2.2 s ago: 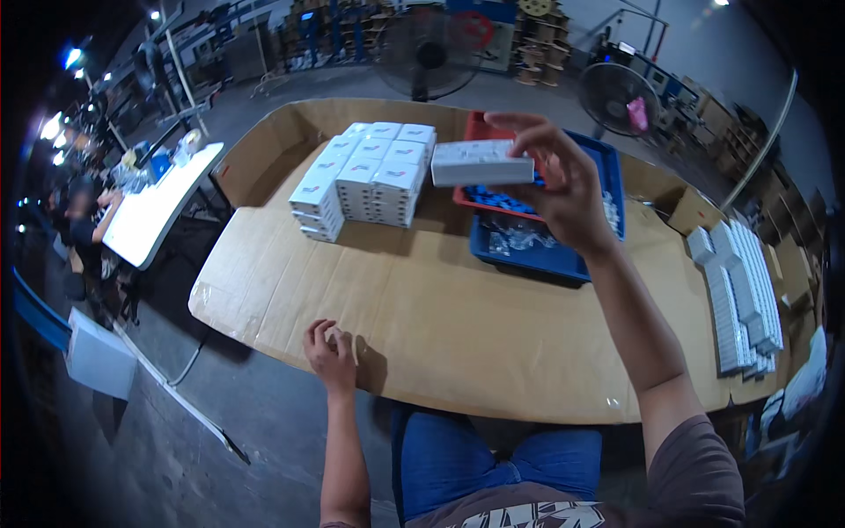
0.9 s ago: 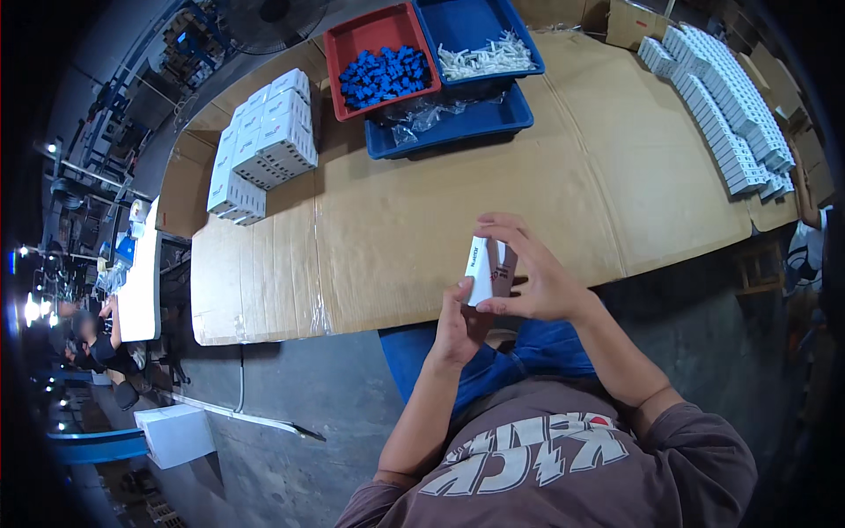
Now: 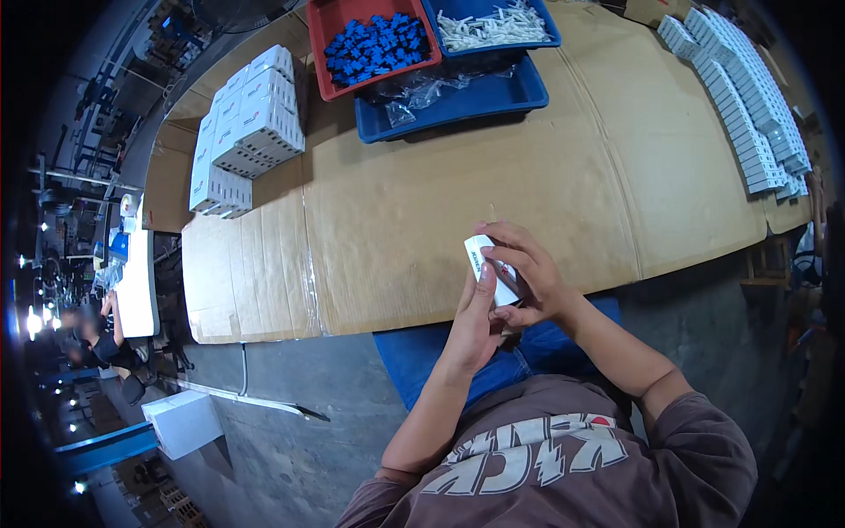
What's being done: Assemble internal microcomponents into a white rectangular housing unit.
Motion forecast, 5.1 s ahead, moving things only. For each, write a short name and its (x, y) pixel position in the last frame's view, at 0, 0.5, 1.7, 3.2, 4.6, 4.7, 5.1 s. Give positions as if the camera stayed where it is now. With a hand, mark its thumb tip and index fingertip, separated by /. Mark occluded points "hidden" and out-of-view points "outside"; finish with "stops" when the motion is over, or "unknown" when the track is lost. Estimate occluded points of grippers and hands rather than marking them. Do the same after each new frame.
white rectangular housing box: (491, 271) (495, 271) (489, 283) (487, 283) (460, 268) (462, 270) (465, 273)
left hand: (476, 265)/(503, 252) (474, 268)/(503, 255) (468, 268)/(494, 255) (466, 270)/(486, 258) (448, 272)/(449, 242) (453, 275)/(449, 243) (460, 286)/(445, 249)
right hand: (496, 311)/(488, 250) (508, 320)/(488, 250) (487, 326)/(477, 246) (506, 312)/(483, 255) (484, 302)/(470, 265) (485, 305)/(468, 268) (492, 307)/(474, 266)

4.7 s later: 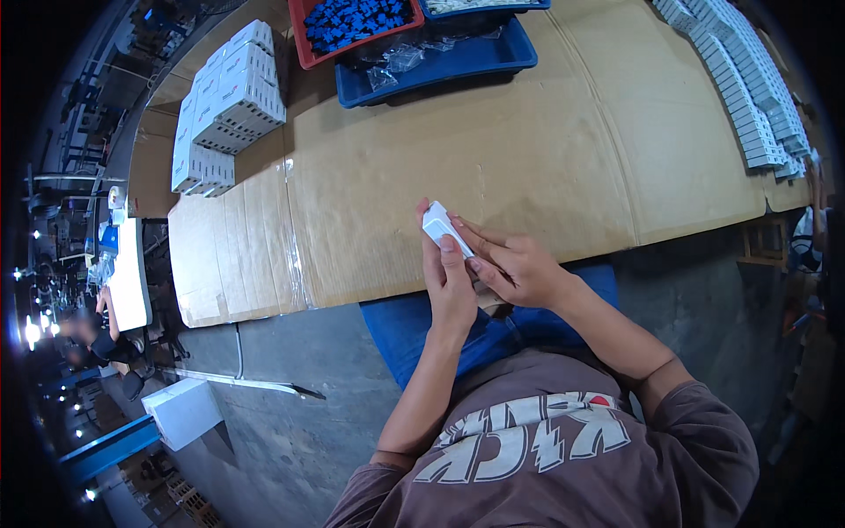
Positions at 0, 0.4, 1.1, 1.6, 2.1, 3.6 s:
white rectangular housing box: (448, 231) (451, 234) (448, 234) (447, 245) (451, 250) (478, 245)
left hand: (438, 236)/(434, 204) (445, 246)/(430, 210) (461, 251)/(414, 199) (475, 277)/(425, 207) (453, 276)/(441, 221) (447, 230)/(480, 216)
right hand: (474, 268)/(454, 228) (480, 269)/(460, 225) (484, 255)/(458, 216) (451, 256)/(446, 222) (461, 268)/(447, 237) (490, 276)/(472, 218)

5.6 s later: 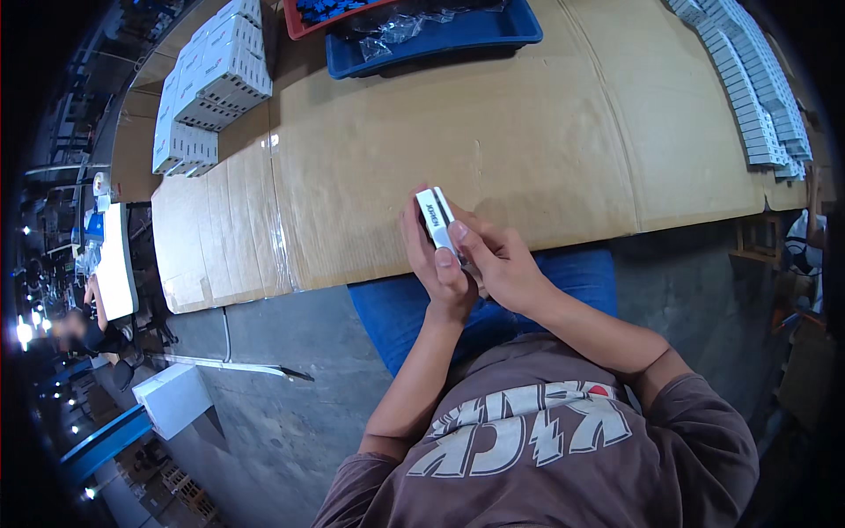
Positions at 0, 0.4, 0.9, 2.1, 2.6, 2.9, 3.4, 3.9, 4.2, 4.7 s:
white rectangular housing box: (438, 222) (454, 231) (475, 235) (482, 227) (448, 231) (443, 238) (441, 210) (479, 236) (479, 240) (455, 225)
left hand: (437, 250)/(423, 192) (397, 221)/(443, 189) (440, 216)/(465, 187) (489, 255)/(451, 180) (476, 267)/(424, 189) (443, 278)/(421, 199) (453, 253)/(399, 178) (443, 215)/(488, 199) (443, 223)/(490, 206) (447, 228)/(467, 201)
right hand: (455, 231)/(436, 220) (483, 182)/(464, 191) (483, 188)/(454, 202) (479, 184)/(460, 206) (452, 232)/(444, 199) (454, 242)/(438, 212) (466, 218)/(443, 194) (474, 282)/(466, 193) (480, 300)/(472, 203) (512, 251)/(486, 211)

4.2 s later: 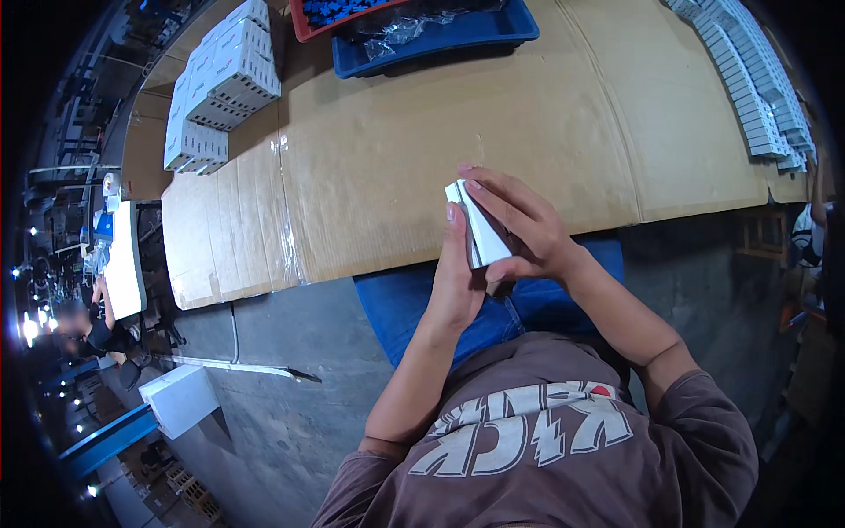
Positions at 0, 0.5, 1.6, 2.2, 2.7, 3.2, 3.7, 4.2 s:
white rectangular housing box: (479, 226) (457, 212) (481, 190) (464, 190) (475, 192) (459, 184) (462, 189) (451, 201)
left hand: (444, 209)/(491, 195) (449, 215)/(469, 191) (467, 179)/(495, 187) (452, 184)/(469, 177) (489, 202)/(446, 145) (447, 189)/(441, 144) (445, 201)/(447, 156) (427, 210)/(419, 153)
right hand: (481, 283)/(471, 188) (512, 236)/(486, 196) (503, 216)/(497, 185) (497, 212)/(485, 182) (486, 200)/(476, 172) (475, 228)/(471, 173) (482, 230)/(477, 179) (491, 186)/(467, 183)

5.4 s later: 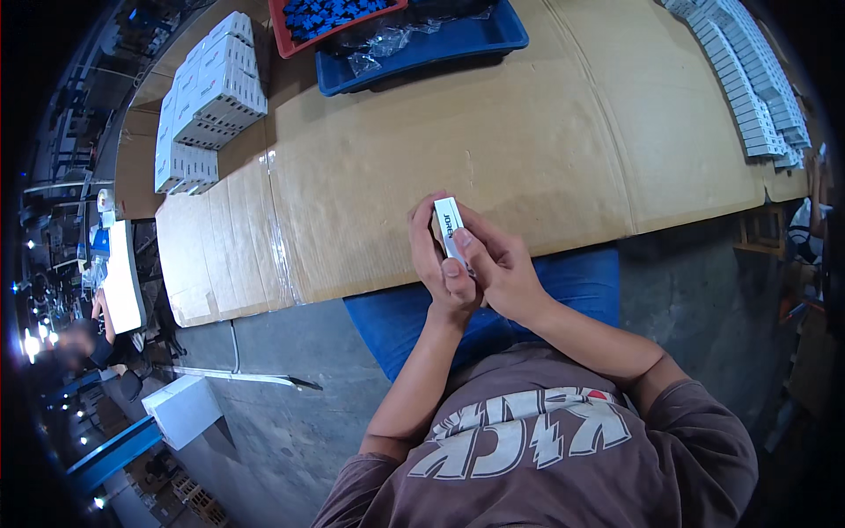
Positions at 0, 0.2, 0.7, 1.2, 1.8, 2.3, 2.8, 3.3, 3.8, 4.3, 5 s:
white rectangular housing box: (452, 232) (450, 239) (445, 207) (472, 233) (477, 207) (444, 217) (446, 219) (443, 227) (445, 222) (434, 225) (433, 237)
left hand: (452, 257)/(436, 199) (440, 262)/(435, 202) (465, 229)/(413, 181) (434, 216)/(478, 202) (485, 240)/(458, 191) (425, 219)/(441, 202) (435, 213)/(463, 213) (430, 222)/(455, 217) (462, 256)/(408, 192) (400, 229)/(402, 185) (400, 250)/(407, 192)
right hand: (457, 238)/(449, 202) (459, 240)/(446, 211) (473, 225)/(456, 204) (464, 276)/(457, 199) (518, 220)/(470, 179) (477, 247)/(461, 204) (478, 239)/(467, 211) (475, 242)/(466, 218) (465, 216)/(451, 211) (454, 255)/(442, 212) (459, 266)/(448, 224)

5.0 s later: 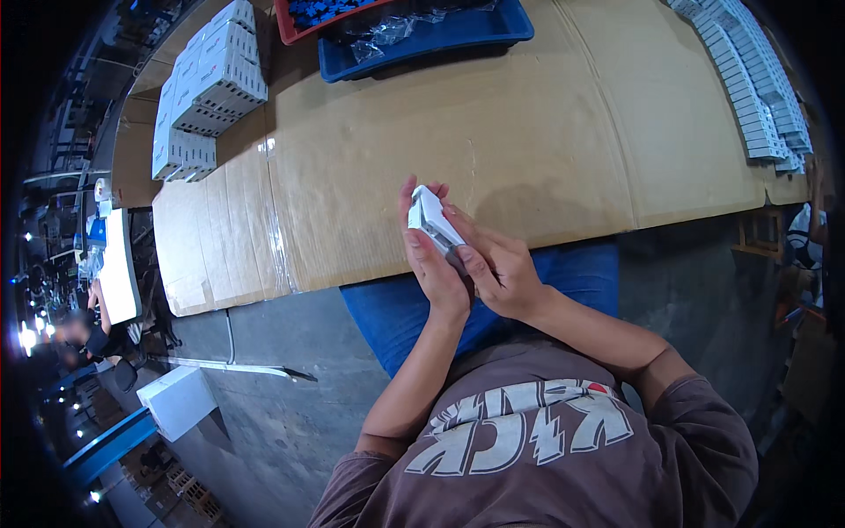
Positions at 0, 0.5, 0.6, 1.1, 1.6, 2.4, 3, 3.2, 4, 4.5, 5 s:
white rectangular housing box: (436, 224) (456, 234) (463, 235) (462, 225) (457, 233) (468, 226) (470, 226) (475, 204) (454, 201) (456, 210) (464, 207)
left hand: (402, 236)/(410, 179) (438, 259)/(408, 170) (455, 266)/(425, 168) (485, 250)/(440, 178) (456, 250)/(444, 193) (439, 207)/(480, 195) (441, 211)/(480, 199) (464, 215)/(475, 191) (451, 203)/(466, 192) (451, 212)/(459, 195) (482, 247)/(418, 169)
right hand: (461, 254)/(450, 212) (480, 202)/(453, 226) (485, 200)/(455, 225) (463, 217)/(455, 197) (470, 229)/(452, 203) (467, 262)/(458, 192) (484, 260)/(464, 197) (506, 234)/(470, 182) (484, 225)/(471, 191) (488, 228)/(472, 195) (475, 208)/(460, 192)

